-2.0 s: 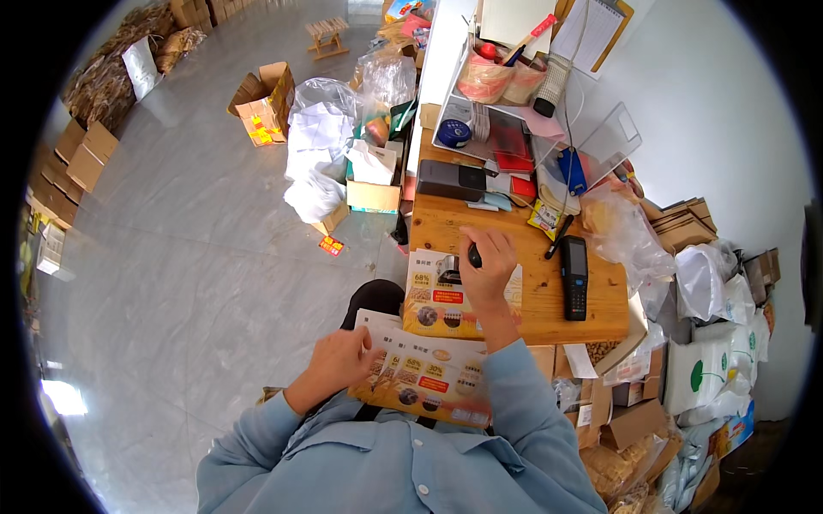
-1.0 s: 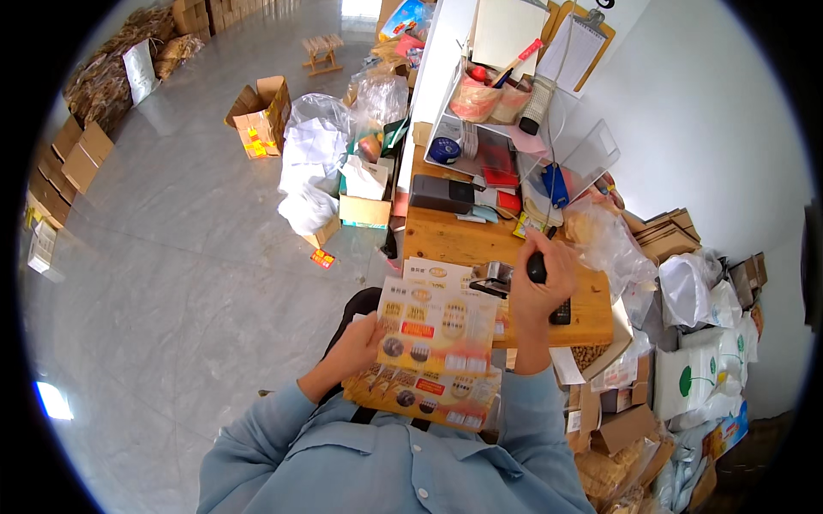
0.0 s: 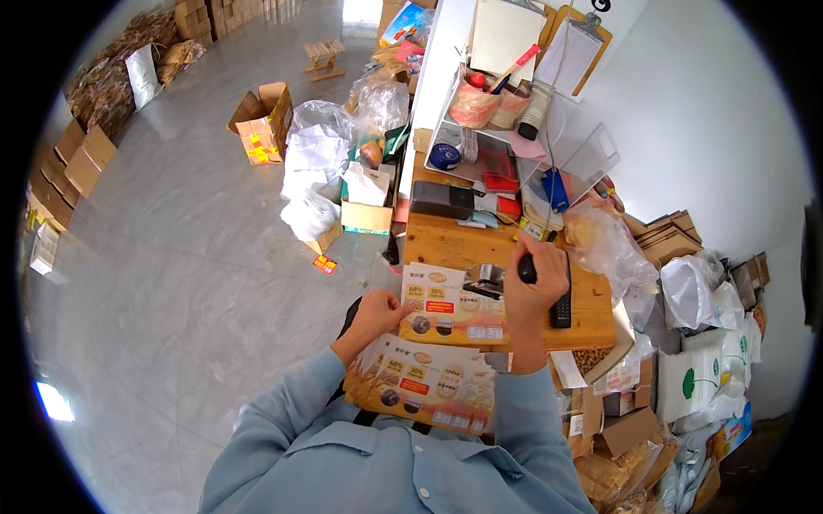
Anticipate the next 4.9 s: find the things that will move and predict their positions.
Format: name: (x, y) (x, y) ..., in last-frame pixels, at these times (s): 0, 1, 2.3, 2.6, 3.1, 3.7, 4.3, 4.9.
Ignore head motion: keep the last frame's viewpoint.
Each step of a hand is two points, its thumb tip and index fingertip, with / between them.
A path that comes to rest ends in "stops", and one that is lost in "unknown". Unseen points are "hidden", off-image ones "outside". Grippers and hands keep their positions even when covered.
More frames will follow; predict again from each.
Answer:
metal hand stamp with black handle: (502, 276) (483, 282) (528, 297) (542, 300) (542, 302) (459, 278) (470, 267) (505, 280)
yellow printed packaging bag: (428, 384) (426, 377) (444, 302) (445, 307) (445, 304) (448, 304) hidden hidden
yellow printed packaging bag: hidden hidden hidden hidden (427, 386) (421, 380) (448, 306) (456, 289)
yellow printed packaging bag: hidden hidden hidden hidden hidden hidden (425, 382) (427, 335)
left hand: (411, 309)/(394, 316) (380, 372)/(360, 378) (398, 301)/(391, 304) (395, 300)/(385, 304) (384, 301)/(376, 308) (372, 366)/(357, 367) (398, 308)/(384, 313) (371, 342)/(368, 344)
right hand: (520, 246)/(521, 235) (496, 254)/(496, 242) (553, 265)/(555, 255) (567, 270)/(569, 260) (565, 271)/(568, 260) (471, 252)/(469, 241) (485, 236)/(484, 226) (523, 251)/(524, 238)

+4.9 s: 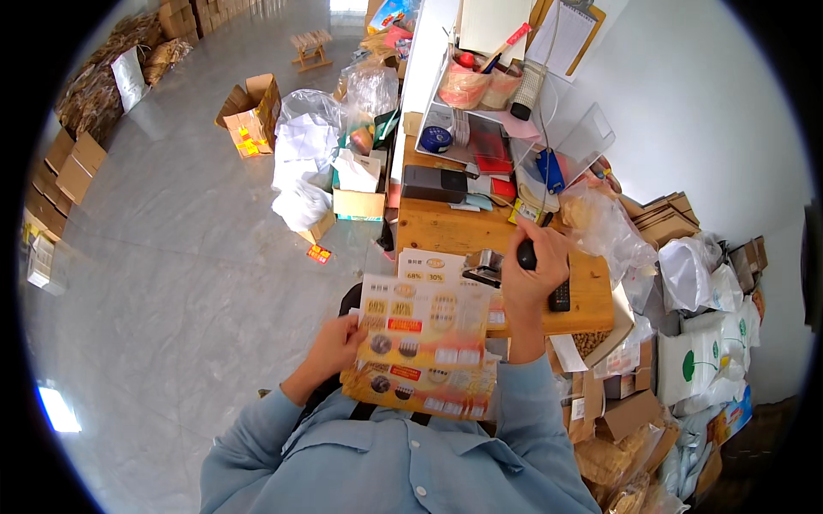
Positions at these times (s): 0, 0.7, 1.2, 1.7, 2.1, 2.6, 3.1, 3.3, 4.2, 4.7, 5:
metal hand stamp with black handle: (500, 263) (449, 261) (517, 287) (511, 281) (449, 262) (464, 262) (515, 273) (513, 266) (447, 261) (515, 281) (533, 281)
yellow printed packaging bag: (423, 323) (450, 292) hidden hidden hidden hidden hidden hidden hidden hidden hidden
yellow printed packaging bag: hidden (416, 372) (447, 292) (451, 266) hidden hidden hidden hidden hidden hidden hidden
yellow printed packaging bag: hidden hidden (423, 374) (427, 314) (447, 292) hidden hidden hidden hidden hidden hidden
yellow printed packaging bag: hidden hidden hidden (422, 382) (417, 372) (447, 292) hidden hidden hidden hidden hidden
yellow printed packaging bag: hidden hidden hidden hidden hidden (419, 372) (429, 277) (427, 288) (448, 293) hidden hidden
yellow printed packaging bag: hidden hidden hidden hidden hidden hidden hidden (419, 375) (419, 375) (447, 292) hidden
yellow printed packaging bag: hidden hidden hidden hidden hidden hidden hidden hidden hidden (426, 375) (438, 288)
left hand: (366, 332)/(363, 334) (403, 302)/(383, 308) (396, 298)/(384, 303) (370, 316)/(364, 324) (363, 366)/(350, 360) (400, 300)/(385, 305) (382, 294)/(376, 297) (377, 301)/(373, 306) (394, 307)/(380, 311) (392, 298)/(383, 305) (378, 293)/(375, 296)
right hand: (518, 233)/(518, 220) (458, 239)/(456, 231) (539, 253)/(541, 243) (531, 250)/(531, 241) (457, 237)/(455, 226) (475, 232)/(474, 224) (534, 240)/(536, 226) (536, 234)/(537, 221) (457, 239)/(455, 229) (541, 249)/(540, 236) (558, 250)/(561, 237)

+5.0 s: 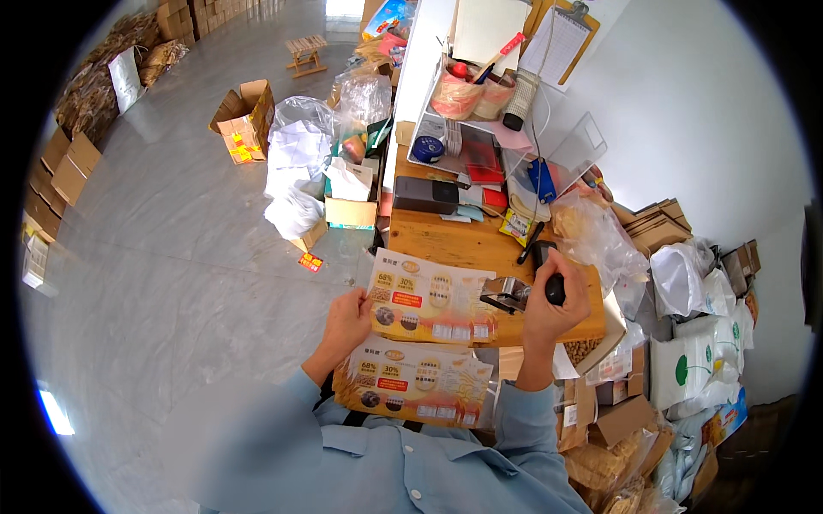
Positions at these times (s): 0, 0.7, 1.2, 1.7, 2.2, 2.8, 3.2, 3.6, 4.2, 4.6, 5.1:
metal hand stamp with black handle: (523, 293) (439, 276) (474, 273) (496, 276) (433, 274) (485, 278) (494, 291) (492, 305) (475, 285) (431, 267) (460, 260)
yellow printed packaging bag: (417, 383) (417, 383) (435, 301) hidden hidden hidden hidden hidden hidden hidden hidden
yellow printed packaging bag: hidden hidden (411, 381) (417, 308) (435, 301) hidden hidden hidden hidden hidden hidden
yellow printed packaging bag: hidden hidden hidden (413, 386) (413, 386) (430, 294) (431, 298) (430, 298) (430, 292) hidden hidden
yellow printed packaging bag: hidden hidden hidden hidden hidden hidden hidden (418, 383) (413, 359) (426, 296) hidden
yellow printed packaging bag: hidden hidden hidden hidden hidden hidden hidden hidden hidden (406, 382) (429, 294)
left hand: (370, 302)/(367, 305) (358, 335)/(346, 335) (387, 306)/(377, 313) (367, 318)/(362, 323) (369, 329)/(353, 332) (379, 304)/(369, 309) (376, 303)/(367, 309) (371, 304)/(365, 311) (359, 361)/(349, 367) (360, 322)/(348, 326) (378, 292)/(370, 299)
right hand: (549, 262)/(552, 250) (443, 254)/(441, 246) (493, 239)/(491, 229) (515, 244)/(516, 230) (438, 253)/(437, 246) (503, 243)/(502, 230) (515, 262)/(514, 250) (513, 275)/(512, 264) (493, 255)/(492, 243) (435, 243)/(434, 232) (477, 227)/(475, 215)

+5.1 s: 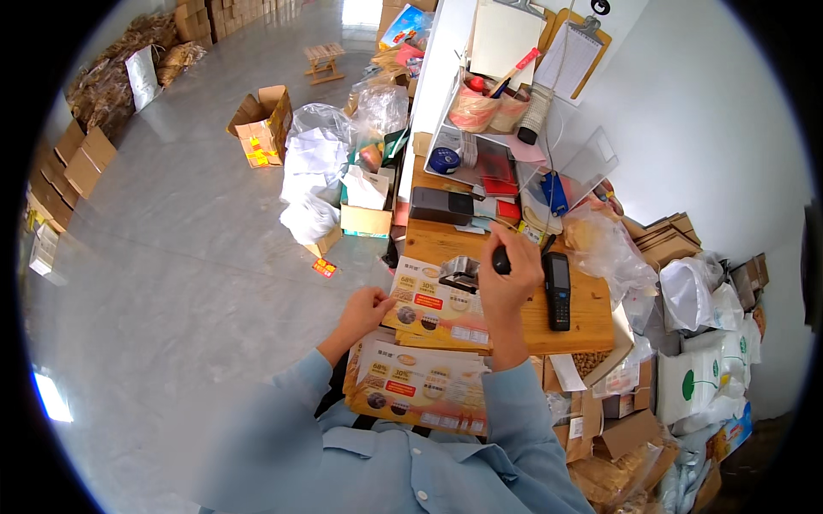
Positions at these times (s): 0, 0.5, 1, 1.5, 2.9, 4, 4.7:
metal hand stamp with black handle: (476, 270) (481, 286) (450, 285) (521, 316) (527, 339) (478, 267) (482, 282)
yellow printed packaging bag: (422, 387) (430, 363) (454, 298) (454, 298) (454, 298) hidden hidden
yellow printed packaging bag: hidden hidden (423, 384) (423, 384) (423, 346) (446, 302) hidden
yellow printed packaging bag: hidden hidden hidden hidden hidden (420, 383) (433, 327)
left hand: (393, 299)/(384, 306) (377, 368)/(373, 369) (387, 361)/(377, 362) outside (374, 349)/(364, 361) (405, 302)/(394, 308) (390, 330)/(391, 329)
right hand: (493, 238)/(492, 227) (492, 257)/(491, 245) (456, 266)/(455, 260) (549, 287)/(550, 280) (547, 312)/(551, 303) (492, 234)/(492, 221) (498, 249)/(498, 237)

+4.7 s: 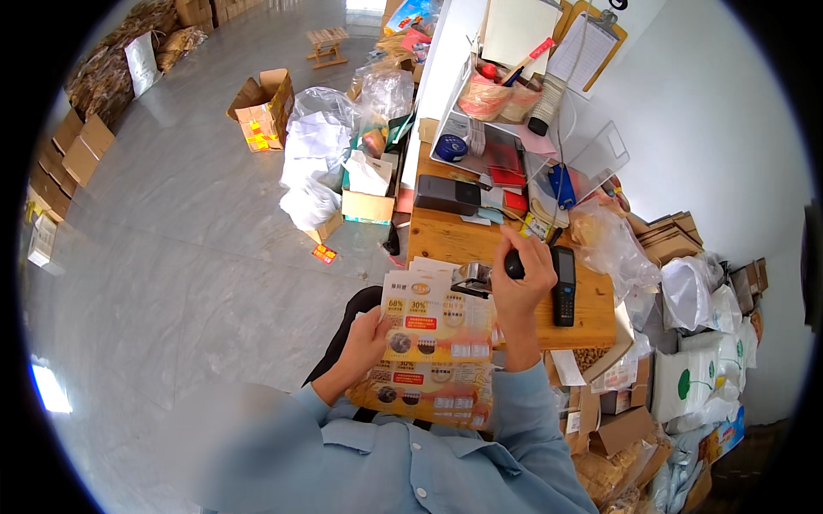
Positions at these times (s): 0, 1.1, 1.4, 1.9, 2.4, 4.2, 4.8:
metal hand stamp with black handle: (490, 275) (443, 277) (478, 273) (521, 294) (460, 272) (453, 273) (515, 278)
yellow printed packaging bag: (436, 319) (442, 304) (447, 300) (464, 284) hidden hidden hidden
yellow printed packaging bag: hidden (420, 381) (420, 381) (445, 343) (459, 303) hidden hidden
yellow printed packaging bag: hidden hidden hidden hidden (419, 382) (449, 304) hidden
yellow printed packaging bag: hidden hidden hidden hidden hidden (418, 383) (438, 310)
left hand: (392, 320)/(393, 319) (390, 306)/(374, 314) (402, 298)/(391, 303) (395, 333)/(396, 326) (382, 333)/(361, 335) (400, 303)/(387, 309) (387, 308)/(382, 312)
right hand: (508, 242)/(508, 230) (448, 258)/(446, 251) (496, 240)/(496, 228) (541, 264)/(543, 253) (464, 250)/(463, 240) (461, 251)/(459, 240) (533, 250)/(535, 235)

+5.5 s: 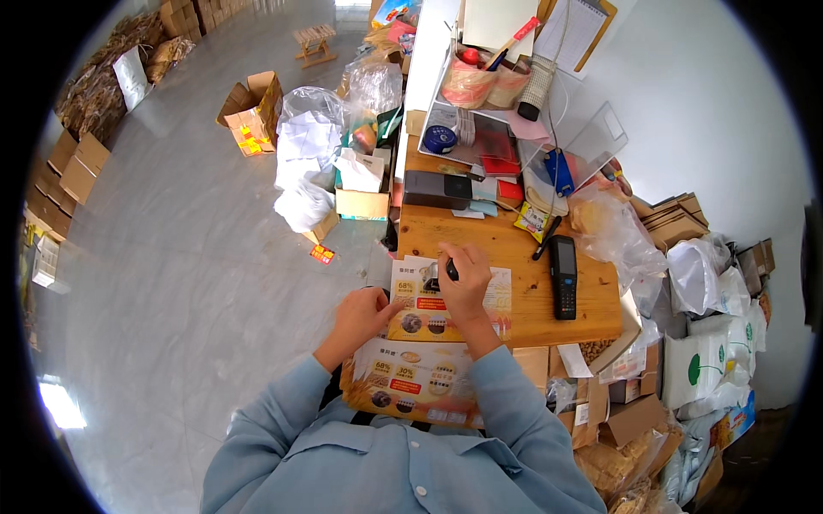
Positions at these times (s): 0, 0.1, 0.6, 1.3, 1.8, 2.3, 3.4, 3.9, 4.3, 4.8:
metal hand stamp with black handle: (442, 275) (449, 270) (512, 284) (521, 298) (484, 281) (440, 267) (460, 265) (443, 271) (533, 286) (530, 319)
yellow printed packaging bag: (419, 383) (419, 383) (445, 297) hidden hidden hidden hidden hidden hidden hidden
yellow printed packaging bag: hidden hidden (426, 382) (439, 290) (442, 296) (438, 294) hidden hidden hidden hidden
yellow printed packaging bag: hidden hidden hidden (424, 383) (424, 383) (424, 383) (423, 361) (417, 348) (426, 374) (447, 296)
left hand: (399, 305)/(383, 311) (397, 303)/(385, 309) (388, 298)/(377, 303) (381, 297)/(374, 300) (371, 337)/(356, 340) (398, 295)/(383, 301) (372, 361)/(359, 363) (365, 347)/(355, 349) (372, 369)/(357, 368) (392, 301)/(383, 310)
right hand: (447, 253)/(446, 244) (455, 247)/(453, 235) (534, 248)/(535, 233) (542, 266)/(543, 254) (498, 249)/(498, 237) (443, 248)/(441, 239) (469, 237)/(465, 224) (449, 248)/(446, 234) (555, 255)/(557, 236) (555, 288)/(558, 278)

